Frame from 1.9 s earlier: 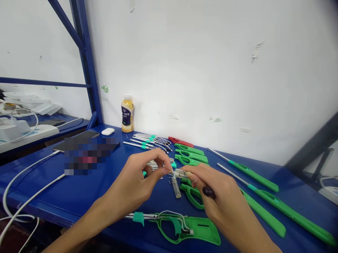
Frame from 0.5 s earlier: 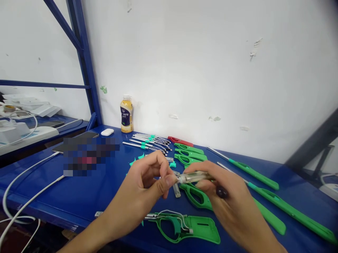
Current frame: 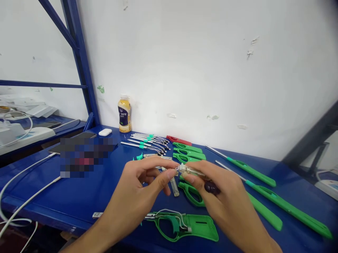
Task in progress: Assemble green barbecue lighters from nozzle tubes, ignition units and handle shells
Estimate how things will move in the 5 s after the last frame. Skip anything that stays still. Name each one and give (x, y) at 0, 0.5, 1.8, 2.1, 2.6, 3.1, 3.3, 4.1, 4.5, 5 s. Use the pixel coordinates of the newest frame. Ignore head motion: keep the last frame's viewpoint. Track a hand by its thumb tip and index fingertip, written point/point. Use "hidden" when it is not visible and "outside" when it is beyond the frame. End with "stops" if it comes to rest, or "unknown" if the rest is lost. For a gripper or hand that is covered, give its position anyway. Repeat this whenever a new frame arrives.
clear plastic gas reservoir: (192, 171) (193, 171) (197, 221) (196, 221) (195, 219) stops
metal nozzle tube with teal collar and wires: (146, 215) (146, 215) (146, 215) (149, 203) (154, 196) (153, 195) (150, 195) (146, 196) stops
dark-handled screwdriver: (212, 188) (211, 187) (214, 239) (214, 238) (213, 238) (214, 238) stops
left hand: (180, 169)/(179, 174) (177, 168)/(180, 174) (176, 196)/(178, 203) (175, 199)/(179, 204) (172, 188)/(175, 193) (170, 187)/(176, 188) (169, 204)/(177, 200) (165, 202)/(172, 212) (164, 204)/(172, 216) (159, 210)/(174, 218)
right hand: (186, 174)/(179, 174) (189, 174)/(178, 170) (216, 230)/(191, 217) (215, 229)/(191, 215) (217, 229)/(191, 215) (219, 229)/(192, 215) stops

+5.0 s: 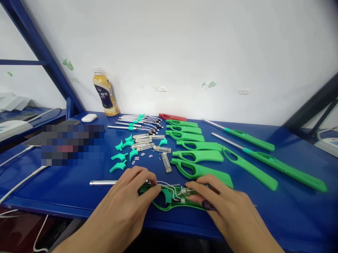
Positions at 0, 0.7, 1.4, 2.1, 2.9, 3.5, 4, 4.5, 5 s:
metal nozzle tube with teal collar and wires: (113, 183) (142, 182) (143, 189) (123, 189) (126, 190) (120, 188) (121, 187) (92, 190) (92, 194)
left hand: (146, 189)/(164, 194) (140, 182)/(150, 175) (135, 190)/(146, 189) (127, 192)/(148, 185) (119, 193)/(150, 185) (125, 192)/(145, 184) (138, 190)/(152, 178) (142, 186)/(151, 182) (142, 187)/(153, 178)

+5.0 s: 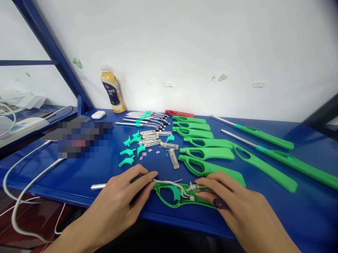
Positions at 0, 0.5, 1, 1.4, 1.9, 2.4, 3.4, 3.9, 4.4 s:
clear plastic gas reservoir: (198, 187) (198, 186) (198, 186) (198, 186) (198, 186) (198, 187) (180, 205) stops
metal nozzle tube with teal collar and wires: (103, 186) (132, 181) (139, 182) (130, 178) (132, 178) (134, 180) (109, 180) (110, 182) (115, 182)
dark-handled screwdriver: (220, 204) (220, 203) (220, 202) (220, 203) (221, 202) (220, 202) (205, 221) (205, 219) (202, 224)
left hand: (150, 181)/(161, 173) (147, 182)/(163, 174) (145, 182)/(157, 175) (143, 181)/(157, 182) (137, 180)/(159, 181) (134, 181)/(161, 184) (157, 180)/(164, 186) (159, 182)/(170, 182) (174, 173)/(177, 183)
right hand: (221, 193)/(197, 185) (221, 194)/(195, 184) (223, 193)/(196, 184) (221, 194)/(196, 184) (220, 195)/(195, 184) (220, 193)/(196, 185) (211, 204)/(173, 192) (216, 209)/(175, 193) (190, 210)/(176, 193)

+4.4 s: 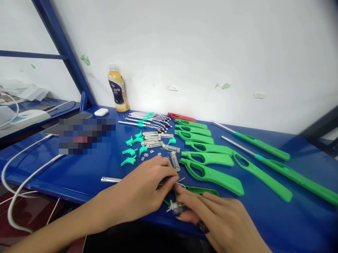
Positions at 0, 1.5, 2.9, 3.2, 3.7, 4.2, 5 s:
metal nozzle tube with teal collar and wires: (117, 181) (115, 179) (115, 181) (121, 179) (112, 186) (115, 185) (149, 186)
left hand: (176, 176)/(178, 186) (150, 181)/(162, 188) (157, 178)/(161, 181) (163, 181)/(172, 179) (159, 179)/(172, 184) (158, 181)/(171, 186) (144, 186)/(153, 185)
right hand: (192, 213)/(177, 195) (196, 210)/(178, 195) (193, 211)/(176, 193) (198, 213)/(176, 191) (195, 204)/(176, 192) (200, 200)/(178, 199) (205, 199)/(177, 200)

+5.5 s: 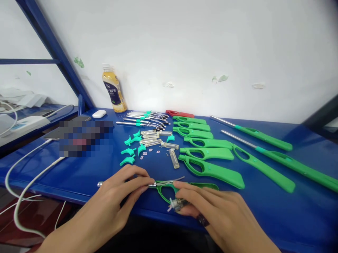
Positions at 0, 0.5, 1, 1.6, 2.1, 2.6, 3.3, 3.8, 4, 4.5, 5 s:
clear plastic gas reservoir: (180, 204) (180, 203) (180, 203) (180, 203) (180, 202) (180, 204) (178, 206) (179, 205) (180, 204) (191, 193) (197, 178)
metal nozzle tube with teal collar and wires: (151, 185) (135, 181) (134, 179) (112, 183) (118, 183) (120, 183) stops
dark-handled screwdriver: (203, 220) (204, 218) (204, 218) (204, 219) (203, 218) (201, 218) (199, 218) (200, 218) (201, 218) (214, 213) (214, 196)
left hand: (142, 183)/(156, 183) (138, 182)/(158, 183) (137, 182)/(157, 186) (161, 179)/(171, 190) (159, 178)/(166, 187) (160, 181)/(167, 186) (164, 180)/(170, 186) (164, 181)/(176, 182) (163, 182)/(175, 184) (162, 182)/(176, 183) (171, 182)/(183, 179)
right hand: (202, 195)/(177, 197) (208, 200)/(176, 196) (206, 200)/(174, 193) (212, 202)/(177, 194) (207, 197)/(178, 196) (214, 202)/(177, 197) (210, 202)/(176, 199) (209, 200)/(176, 196) (203, 196)/(175, 196) (208, 188)/(187, 185) (218, 184)/(196, 174)

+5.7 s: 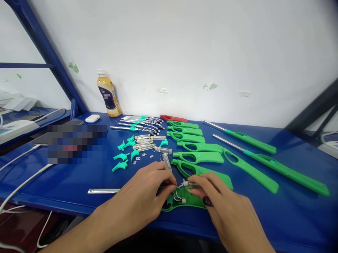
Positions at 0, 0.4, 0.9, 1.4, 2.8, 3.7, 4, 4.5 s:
clear plastic gas reservoir: (192, 185) (191, 187) (192, 186) (192, 186) (189, 190) stops
metal nozzle tube with teal collar and wires: (116, 191) (121, 191) (122, 191) stops
dark-handled screwdriver: (208, 201) (208, 204) (209, 204) (208, 204) (206, 209) (206, 211) (205, 212) (207, 210)
right hand: (213, 193)/(190, 183) (214, 197)/(189, 184) (213, 194)/(189, 185) (211, 192)/(188, 185) (214, 201)/(184, 186) (203, 194)/(189, 189) (199, 197)/(187, 190) (200, 194)/(190, 190)

